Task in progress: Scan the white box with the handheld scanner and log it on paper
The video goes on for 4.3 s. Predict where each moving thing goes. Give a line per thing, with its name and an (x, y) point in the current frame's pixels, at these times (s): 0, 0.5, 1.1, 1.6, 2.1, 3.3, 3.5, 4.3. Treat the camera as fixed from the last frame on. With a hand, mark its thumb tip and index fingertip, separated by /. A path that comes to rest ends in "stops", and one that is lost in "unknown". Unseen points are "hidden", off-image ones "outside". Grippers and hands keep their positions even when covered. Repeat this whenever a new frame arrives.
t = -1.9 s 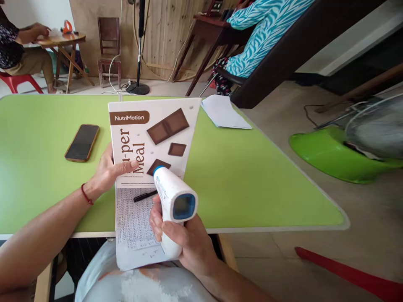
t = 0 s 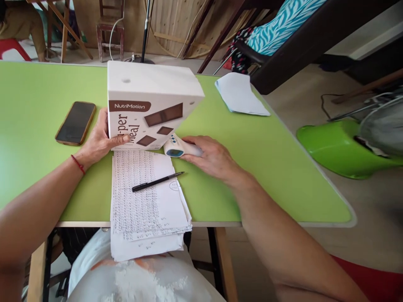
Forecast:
black pen: (157, 181) (157, 171) (195, 158) (193, 159) (196, 159) (198, 160) (199, 160) (202, 159)
left hand: (131, 141)/(120, 111) (134, 147)/(123, 113) (133, 161)/(119, 123) (130, 160)/(120, 122) (132, 160)/(120, 122) (131, 160)/(118, 120) (131, 159)/(117, 121) (131, 160)/(122, 122)
right hand: (178, 155)/(178, 143) (180, 169)/(179, 176) (169, 156)/(172, 160) (166, 157)/(170, 161) (169, 156)/(171, 161) (170, 156)/(172, 161) stops

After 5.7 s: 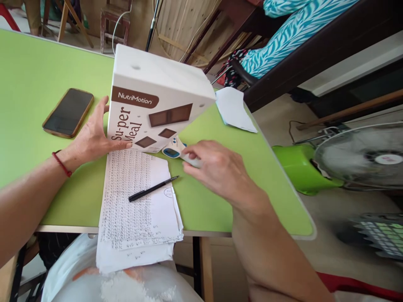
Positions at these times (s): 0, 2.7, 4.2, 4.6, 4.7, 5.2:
white and blue handheld scanner: (179, 151) (190, 162) (224, 153) (188, 163) (189, 163) (239, 152)
right hand: (185, 163)/(180, 157) (162, 180)/(169, 154) (183, 164)/(199, 144) (160, 180)/(170, 152) (159, 178)/(168, 155) (190, 163)/(204, 143)

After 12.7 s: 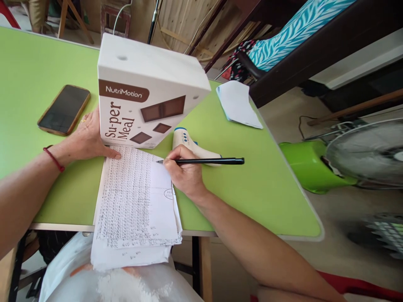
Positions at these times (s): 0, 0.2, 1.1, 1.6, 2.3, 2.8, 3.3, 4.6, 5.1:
white NutriMotion box: (148, 91) (148, 91) (148, 91) (143, 98) (145, 97) (155, 110) (157, 110) (148, 91) (147, 90)
white and blue handheld scanner: (193, 148) (193, 148) (193, 148) (182, 141) (176, 174) (165, 174) (173, 177) (184, 142) (190, 150)
black pen: (201, 161) (203, 161) (159, 185) (126, 188) stops
right hand: (166, 160)/(170, 164) (168, 159)/(170, 163) (176, 169)/(168, 175) (186, 157)/(182, 139) (163, 196)/(158, 187) (149, 188)/(149, 191) (154, 186)/(150, 186) (183, 156)/(182, 143) (169, 172)/(162, 166)

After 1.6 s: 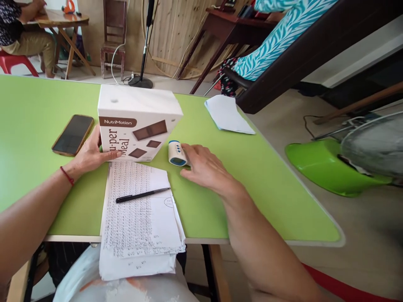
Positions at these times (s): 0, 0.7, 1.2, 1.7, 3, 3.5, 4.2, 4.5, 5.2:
white NutriMotion box: (138, 122) (138, 123) (148, 131) (149, 131) (141, 117) stops
white and blue handheld scanner: (178, 154) (163, 182) (156, 183) (162, 184) (180, 154) (182, 161) stops
black pen: (142, 195) (142, 195) (142, 195) (142, 195) (142, 195) (142, 195) (186, 180) (190, 172) (185, 174)
left hand: (123, 155)/(117, 131) (129, 150)/(121, 139) (133, 156)/(125, 142) (134, 156)/(125, 143) (124, 149)/(114, 122) (123, 167)/(114, 129) (118, 167)/(112, 132) (123, 170)/(113, 132) (125, 166)/(105, 158)
right hand: (184, 168)/(179, 151) (159, 203)/(156, 195) (147, 196)/(149, 200) (151, 195)/(149, 196) (182, 167)/(180, 155) (168, 182)/(162, 177) (155, 171)/(157, 171) (161, 172)/(162, 169) (155, 169)/(157, 171)

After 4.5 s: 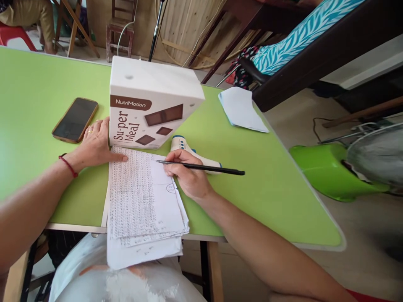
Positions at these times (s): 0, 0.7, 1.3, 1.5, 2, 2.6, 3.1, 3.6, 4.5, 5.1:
black pen: (201, 167) (195, 169) (192, 169) (191, 169) (189, 170) (190, 170) (192, 169) (193, 169) (202, 178) (143, 179)
left hand: (126, 161)/(117, 120) (129, 156)/(107, 148) (142, 191)/(141, 165) (142, 190)/(143, 165) (142, 190)/(144, 164) (141, 190)/(144, 165) (141, 189)/(144, 165) (142, 189)/(144, 165) (140, 189)/(143, 166) (131, 133)/(115, 96)
right hand: (167, 165)/(168, 162) (160, 162)/(163, 164) (160, 163)/(164, 165) (159, 163)/(163, 166) (159, 164)/(162, 168) (160, 165)/(163, 168) (161, 164)/(165, 167) (162, 164)/(166, 167) (169, 163)/(172, 168) (181, 167)/(171, 158)

